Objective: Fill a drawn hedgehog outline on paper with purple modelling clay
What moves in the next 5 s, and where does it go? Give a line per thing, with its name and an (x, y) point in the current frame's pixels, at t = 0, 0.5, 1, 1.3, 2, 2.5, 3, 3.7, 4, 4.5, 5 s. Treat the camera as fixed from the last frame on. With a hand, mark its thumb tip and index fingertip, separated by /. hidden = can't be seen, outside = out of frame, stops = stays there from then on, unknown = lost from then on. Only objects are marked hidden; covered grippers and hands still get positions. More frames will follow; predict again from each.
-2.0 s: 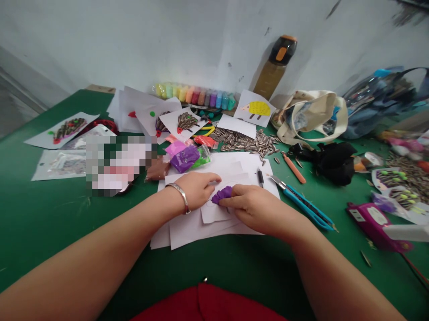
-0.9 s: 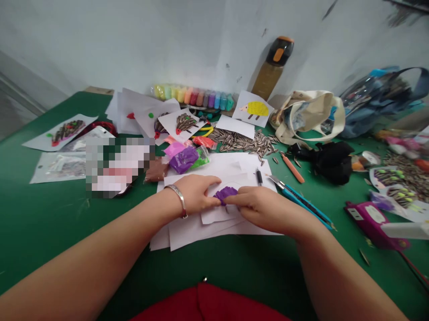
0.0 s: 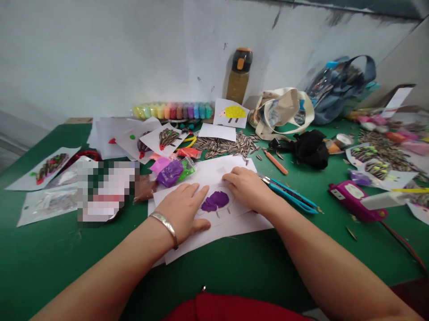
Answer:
flattened lump of purple modelling clay: (216, 202) (216, 202) (210, 194) stops
left hand: (207, 222)/(208, 189) (207, 220)/(209, 195) (205, 215)/(205, 189) stops
right hand: (230, 182)/(225, 182) (230, 179)/(227, 180) (228, 191)/(212, 188) (223, 200)/(209, 199) (222, 204)/(210, 204) (222, 204)/(209, 206) (215, 207)/(204, 206) (225, 202)/(212, 202) (225, 207)/(212, 207) (229, 203)/(217, 206) (235, 200)/(220, 205)

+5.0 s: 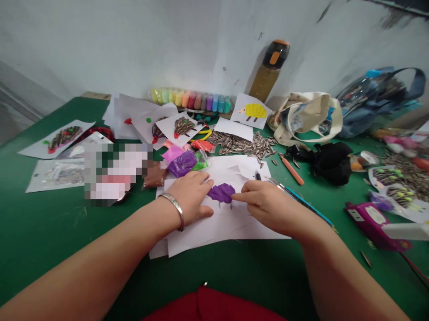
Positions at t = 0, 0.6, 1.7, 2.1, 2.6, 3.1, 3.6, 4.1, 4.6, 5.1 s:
right hand: (247, 202)/(230, 204) (245, 206)/(234, 211) (248, 202)/(237, 205) (250, 202)/(237, 205) (247, 197)/(225, 187) (236, 196)/(221, 188) (231, 194)/(217, 188) (236, 194)/(220, 186) stops

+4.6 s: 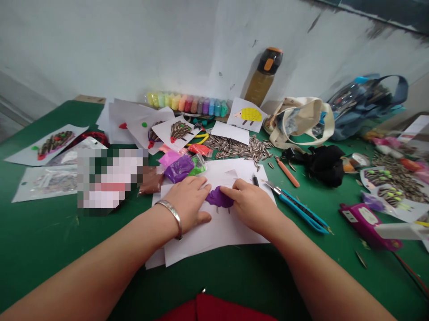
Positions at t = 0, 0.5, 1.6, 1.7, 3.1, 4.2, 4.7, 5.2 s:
right hand: (236, 199)/(221, 191) (234, 199)/(220, 193) (236, 198)/(225, 195) (235, 196)/(226, 194) (236, 198)/(222, 189) (224, 201)/(211, 195) (231, 197)/(217, 190) (228, 196)/(214, 191)

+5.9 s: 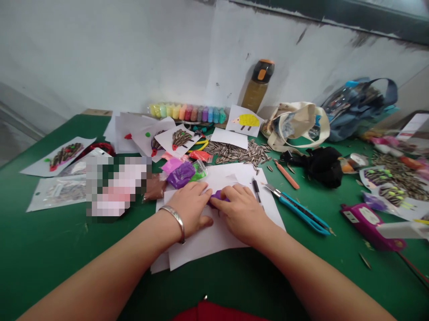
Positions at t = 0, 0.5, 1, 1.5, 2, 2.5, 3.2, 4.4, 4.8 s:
left hand: (209, 220)/(212, 194) (210, 220)/(211, 193) (209, 219)/(211, 194) (209, 219)/(211, 196) (209, 219)/(211, 195) (210, 220)/(211, 189) (210, 219)/(212, 189) (214, 225)/(215, 191) (215, 226)/(216, 192)
right hand: (219, 207)/(210, 201) (222, 205)/(211, 197) (231, 198)/(216, 195) (229, 198)/(215, 196) (228, 199)/(213, 196) (226, 199)/(212, 196) (220, 202)/(210, 199) (252, 212)/(231, 198) (245, 219)/(228, 206)

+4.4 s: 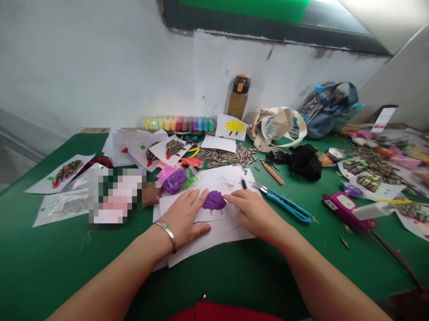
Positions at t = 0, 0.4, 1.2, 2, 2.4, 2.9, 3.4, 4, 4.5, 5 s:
right hand: (242, 209)/(222, 198) (236, 216)/(220, 206) (234, 218)/(218, 209) (236, 215)/(220, 204) (236, 213)/(225, 204) (237, 213)/(221, 201) (238, 213)/(225, 201) (235, 211)/(221, 198) (238, 207)/(227, 198) (234, 209)/(222, 199)

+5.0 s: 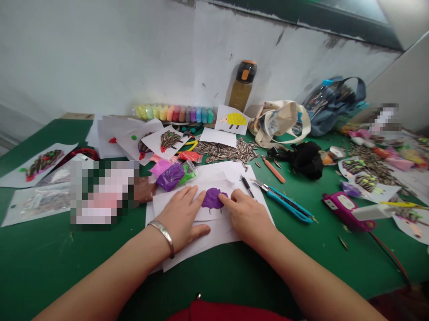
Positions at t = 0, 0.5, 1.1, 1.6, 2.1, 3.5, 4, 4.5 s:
right hand: (233, 208)/(220, 196) (236, 205)/(226, 197) (234, 209)/(224, 200) (240, 205)/(229, 199) (234, 209)/(226, 205) (232, 213)/(222, 208) (237, 209)/(227, 204) (233, 212)/(226, 206)

